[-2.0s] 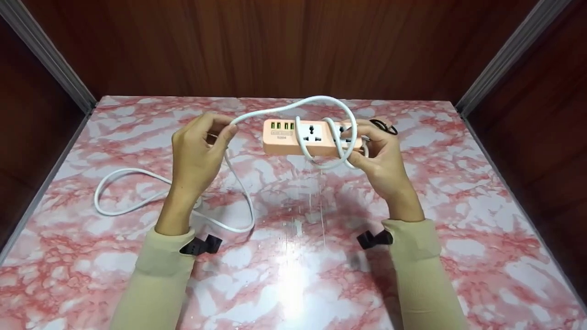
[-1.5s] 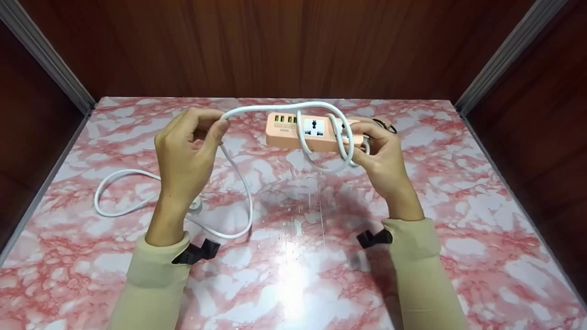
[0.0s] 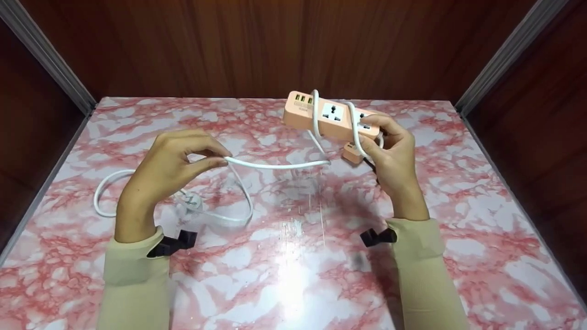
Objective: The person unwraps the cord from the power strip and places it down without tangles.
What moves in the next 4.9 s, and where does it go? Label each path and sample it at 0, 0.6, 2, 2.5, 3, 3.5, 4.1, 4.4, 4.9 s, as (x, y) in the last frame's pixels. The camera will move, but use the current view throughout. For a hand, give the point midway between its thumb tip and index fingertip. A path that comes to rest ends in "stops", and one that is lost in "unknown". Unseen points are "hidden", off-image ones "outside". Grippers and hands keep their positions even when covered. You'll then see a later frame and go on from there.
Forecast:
peach power strip with white cord: (332, 116) (331, 118) (324, 124) (318, 128) (311, 135) (305, 140) stops
left hand: (232, 159) (221, 171) (228, 147) (253, 129) (268, 128) (276, 137) (258, 130) (254, 128) (248, 124)
right hand: (363, 127) (362, 129) (357, 133) (353, 137) (346, 140) (341, 144) stops

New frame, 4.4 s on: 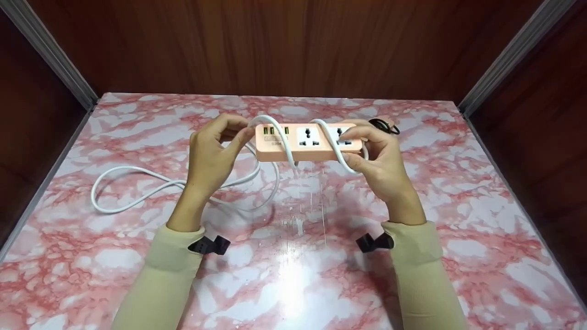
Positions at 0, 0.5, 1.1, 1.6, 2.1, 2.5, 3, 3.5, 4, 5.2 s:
peach power strip with white cord: (309, 142) (311, 139) (313, 135) (315, 133) (315, 132) stops
left hand: (257, 125) (251, 122) (251, 123) (253, 124) (253, 127) (258, 141) (266, 160) (266, 169) (265, 168) (261, 156)
right hand: (344, 147) (345, 143) (345, 140) (346, 137) stops

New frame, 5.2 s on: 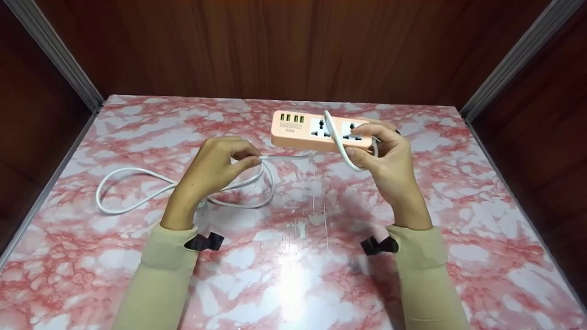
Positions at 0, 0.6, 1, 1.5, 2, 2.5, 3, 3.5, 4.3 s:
peach power strip with white cord: (322, 131) (317, 138) (315, 143) (313, 145) (316, 143) (321, 136) (323, 135) stops
left hand: (266, 158) (255, 135) (246, 123) (227, 109) (216, 105) (213, 108) (223, 122) (237, 141) (246, 166)
right hand: (354, 139) (349, 144) (347, 148) (346, 149) (346, 147) (350, 142) stops

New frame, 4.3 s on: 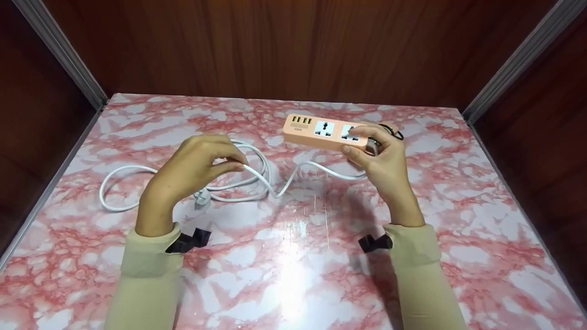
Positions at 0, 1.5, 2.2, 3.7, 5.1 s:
peach power strip with white cord: (326, 132) (278, 135) (267, 140) (220, 134) (221, 134)
left hand: (249, 165) (202, 178) (200, 182) (153, 186) (266, 149)
right hand: (351, 139) (296, 134) (288, 143) (256, 137) (409, 122)

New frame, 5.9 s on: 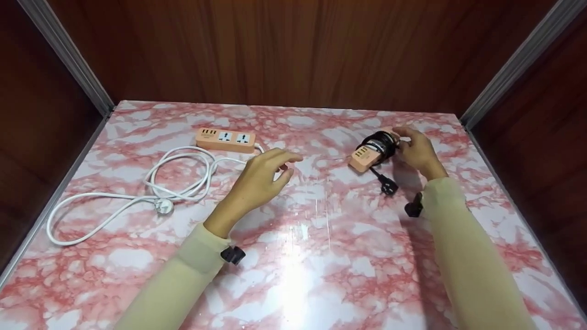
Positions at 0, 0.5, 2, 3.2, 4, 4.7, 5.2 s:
peach power strip with black cord: (374, 150) (373, 151) (375, 153) (367, 157) (359, 161) (355, 138) (337, 126)
left hand: (302, 162) (302, 168) (313, 173) (369, 183) (365, 179) (334, 165) (308, 153)
right hand: (401, 133) (401, 139) (397, 154) (390, 160) (382, 164) (381, 140) (366, 131)

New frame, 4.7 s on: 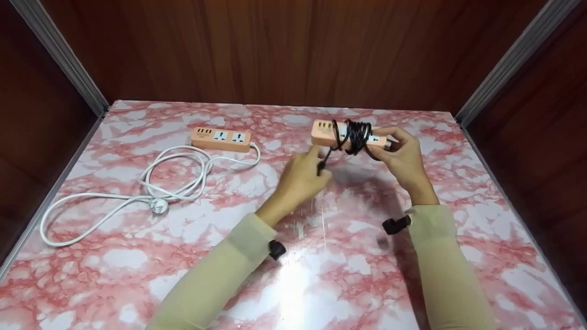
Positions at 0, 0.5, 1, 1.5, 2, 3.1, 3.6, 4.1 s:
peach power strip with black cord: (349, 136) (331, 124) (326, 128) (325, 129) (323, 140) (325, 135) (332, 126) (337, 123)
left hand: (329, 163) (302, 151) (291, 153) (286, 145) (281, 139) (273, 123) (276, 126) (272, 130)
right hand: (375, 138) (360, 129) (355, 135) (356, 136) (356, 143) (356, 139) (362, 132) (367, 131)

